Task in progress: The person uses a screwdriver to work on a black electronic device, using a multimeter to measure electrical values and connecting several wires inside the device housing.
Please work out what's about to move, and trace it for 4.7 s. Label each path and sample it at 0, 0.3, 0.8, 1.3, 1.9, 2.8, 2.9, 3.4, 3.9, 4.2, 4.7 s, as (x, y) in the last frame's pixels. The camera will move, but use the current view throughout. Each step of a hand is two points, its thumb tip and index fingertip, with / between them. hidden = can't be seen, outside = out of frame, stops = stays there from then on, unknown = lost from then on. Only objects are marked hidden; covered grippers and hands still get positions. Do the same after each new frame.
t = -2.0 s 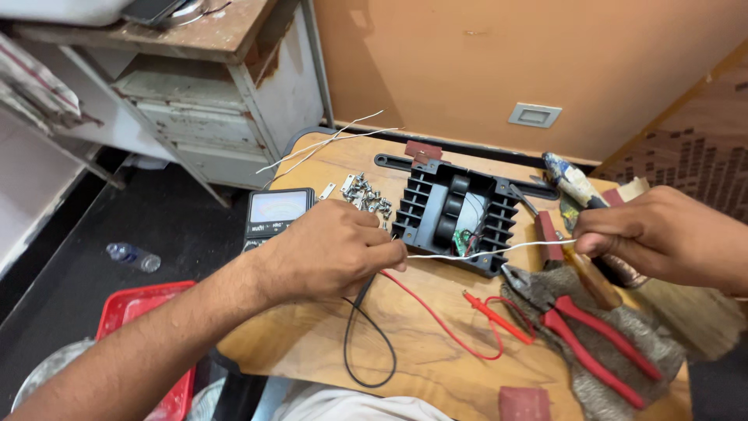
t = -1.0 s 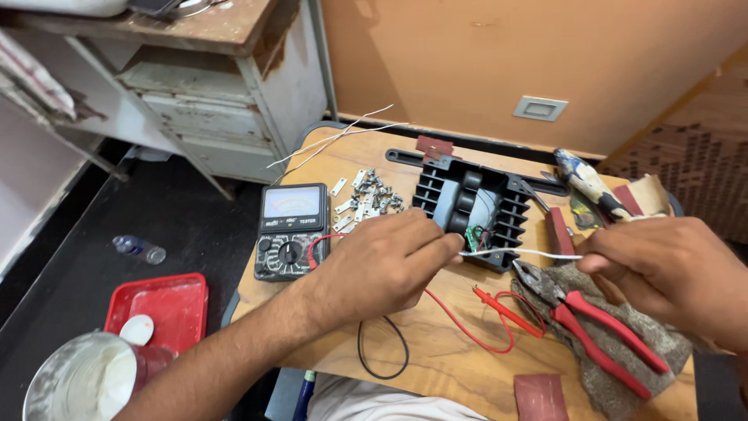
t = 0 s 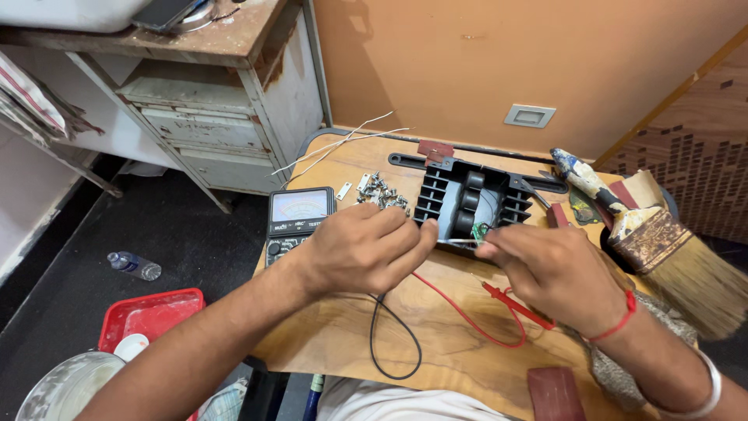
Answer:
white insulated wire: (460, 242) (464, 251) (539, 230) (514, 293) (500, 289) (494, 252) (497, 247) (510, 237) (527, 188) (517, 186) (495, 182)
left hand: (413, 245)/(429, 225) (403, 245)/(422, 225) (312, 170)/(310, 165) (440, 297)/(456, 282) (410, 286)/(418, 270) (399, 245)/(401, 238) (401, 246)/(408, 236) (447, 244)/(456, 236) (447, 189)/(451, 178) (447, 184)/(445, 180) (454, 189)/(455, 174)
right hand: (492, 258)/(487, 249) (517, 281)/(498, 248) (628, 264)/(610, 242) (583, 303)/(575, 288) (570, 312)/(566, 291) (569, 270)/(558, 269) (576, 270)/(566, 258) (539, 260)/(526, 238) (548, 200)/(547, 191) (541, 194)/(536, 190) (514, 186)/(511, 183)

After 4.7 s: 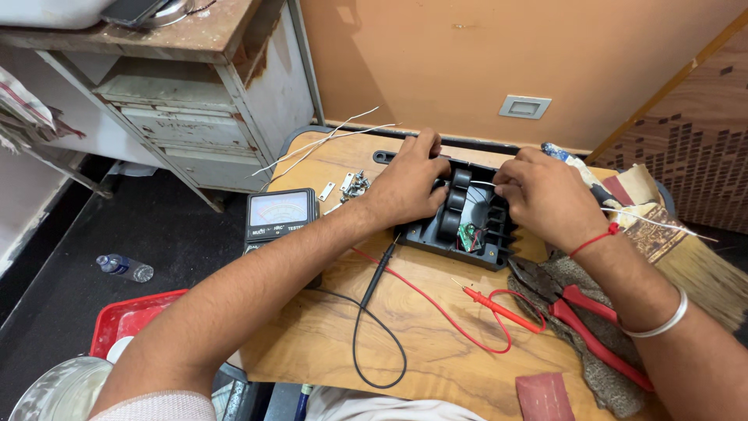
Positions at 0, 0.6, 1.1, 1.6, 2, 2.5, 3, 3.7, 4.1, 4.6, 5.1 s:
white insulated wire: (486, 184) (502, 189) (501, 191) (486, 190) (479, 192) (477, 196) (473, 195) (476, 187) (476, 188) (477, 202) (480, 178)
left hand: (443, 192)/(445, 176) (440, 179)/(439, 174) (435, 181)/(439, 169) (427, 183)/(432, 168) (416, 169)/(428, 156) (419, 136)/(417, 133) (409, 129)/(409, 132) (434, 116)/(436, 121) (471, 114)/(473, 122) (463, 111)/(466, 119) (464, 120)/(480, 133)
right hand: (506, 188)/(503, 185) (533, 197)/(525, 192) (532, 201)/(521, 191) (524, 201)/(508, 195) (521, 203)/(508, 192) (537, 204)/(518, 191) (546, 194)/(548, 186) (519, 127)/(515, 129) (495, 117)/(494, 117) (496, 119)/(497, 121) (511, 113)/(503, 115)

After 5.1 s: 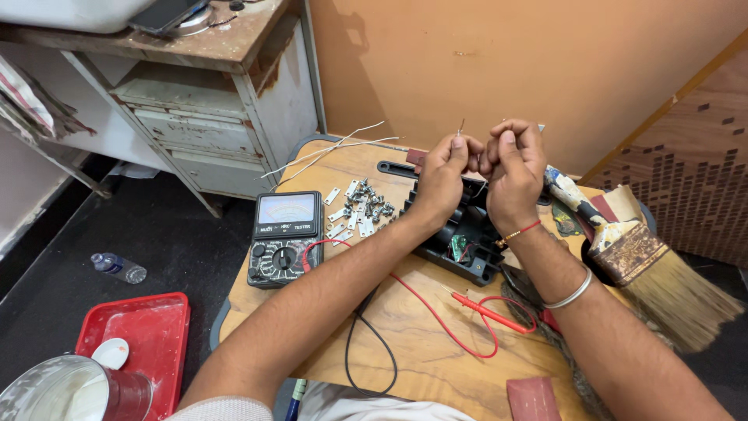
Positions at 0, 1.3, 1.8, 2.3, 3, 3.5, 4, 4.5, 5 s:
white insulated wire: (477, 189) (473, 181) (480, 183) (482, 179) (471, 161) (478, 167) (477, 172) (478, 182) (495, 193)
left hand: (464, 135)/(479, 148) (468, 150)/(469, 134) (454, 179)/(449, 175) (453, 174)/(448, 174) (457, 184)/(456, 181) (456, 178)/(453, 175) (459, 188)/(462, 184) (462, 193)/(465, 187) (470, 203)/(465, 199)
right hand: (508, 131)/(500, 132) (489, 134)/(491, 131) (500, 142)/(502, 141) (487, 192)/(486, 184) (474, 186)/(476, 185) (480, 177)/(485, 178) (477, 184)/(476, 182) (474, 180)/(474, 178) (466, 174)/(468, 173)

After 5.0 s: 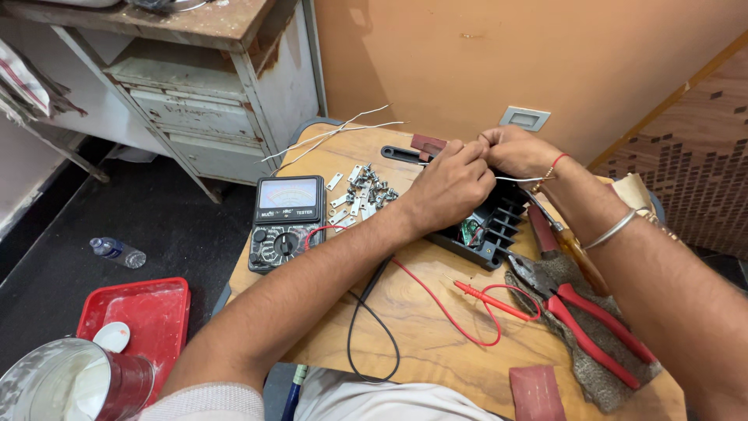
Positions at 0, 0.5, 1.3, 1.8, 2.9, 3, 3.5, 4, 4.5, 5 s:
white insulated wire: (505, 179) (514, 191) (470, 171) (477, 167) (481, 165) (478, 171) (479, 175) (483, 178) (483, 174) (478, 172)
left hand: (481, 188)/(475, 184) (488, 191)/(483, 188) (453, 166)/(458, 166) (456, 170)/(471, 158) (461, 174)/(472, 166) (466, 175)/(475, 166) (470, 172)/(471, 169) (468, 174)/(469, 169) (444, 175)/(467, 172) (450, 182)/(458, 177)
right hand: (475, 160)/(477, 160) (484, 162)/(485, 165) (483, 170)/(492, 162) (482, 175)/(487, 168) (489, 177)/(493, 170) (488, 180)/(493, 171) (490, 179)/(491, 173) (486, 178)/(490, 180) stops

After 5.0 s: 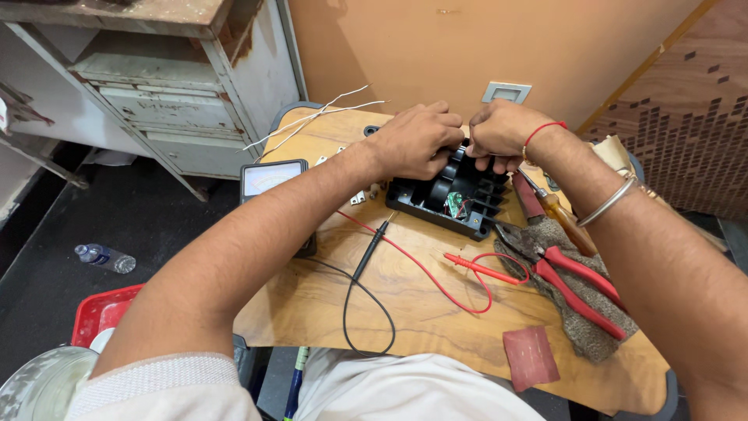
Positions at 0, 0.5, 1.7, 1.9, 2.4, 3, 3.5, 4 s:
left hand: (439, 157)/(447, 150) (444, 156)/(452, 152) (443, 140)/(449, 139) (447, 140)/(451, 140) (442, 138)/(449, 136) (440, 142)/(449, 138) (437, 145)/(448, 140) (436, 148)/(444, 145)
right hand: (471, 148)/(477, 155) (475, 150)/(485, 157) (511, 155)/(505, 150) (499, 153)/(495, 148) (501, 158)/(490, 150) (493, 137)/(487, 132) (491, 140)/(489, 133) (491, 149)/(489, 138)

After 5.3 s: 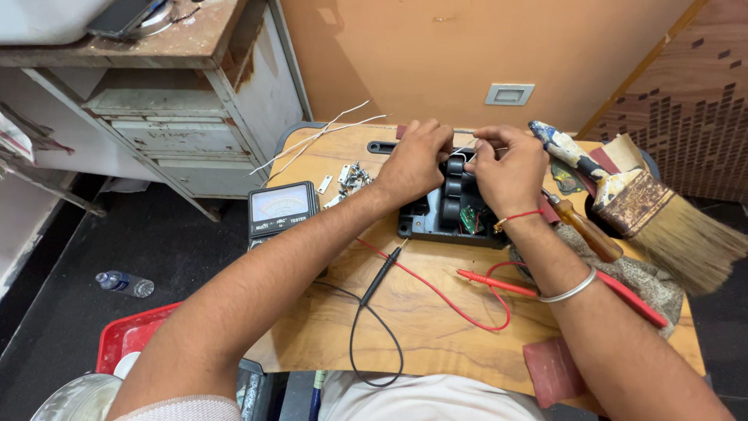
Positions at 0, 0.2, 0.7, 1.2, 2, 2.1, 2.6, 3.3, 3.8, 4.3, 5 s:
left hand: (438, 158)/(444, 151) (435, 158)/(443, 151) (437, 166)/(441, 157) (435, 164)/(435, 158) (437, 165)/(438, 158) (437, 165)/(439, 158) (434, 164)/(437, 159) (437, 159)/(442, 156) (432, 154)/(435, 154) (426, 151)/(428, 151) (420, 153)/(433, 155)
right hand: (481, 141)/(475, 136) (479, 144)/(475, 139) (481, 147)/(481, 143) (486, 161)/(478, 150) (496, 155)/(488, 153) (494, 153)/(486, 153) (477, 170)/(488, 163) (491, 164)/(474, 154) (484, 155)/(470, 143) (469, 158)/(452, 140) (477, 156)/(449, 138)

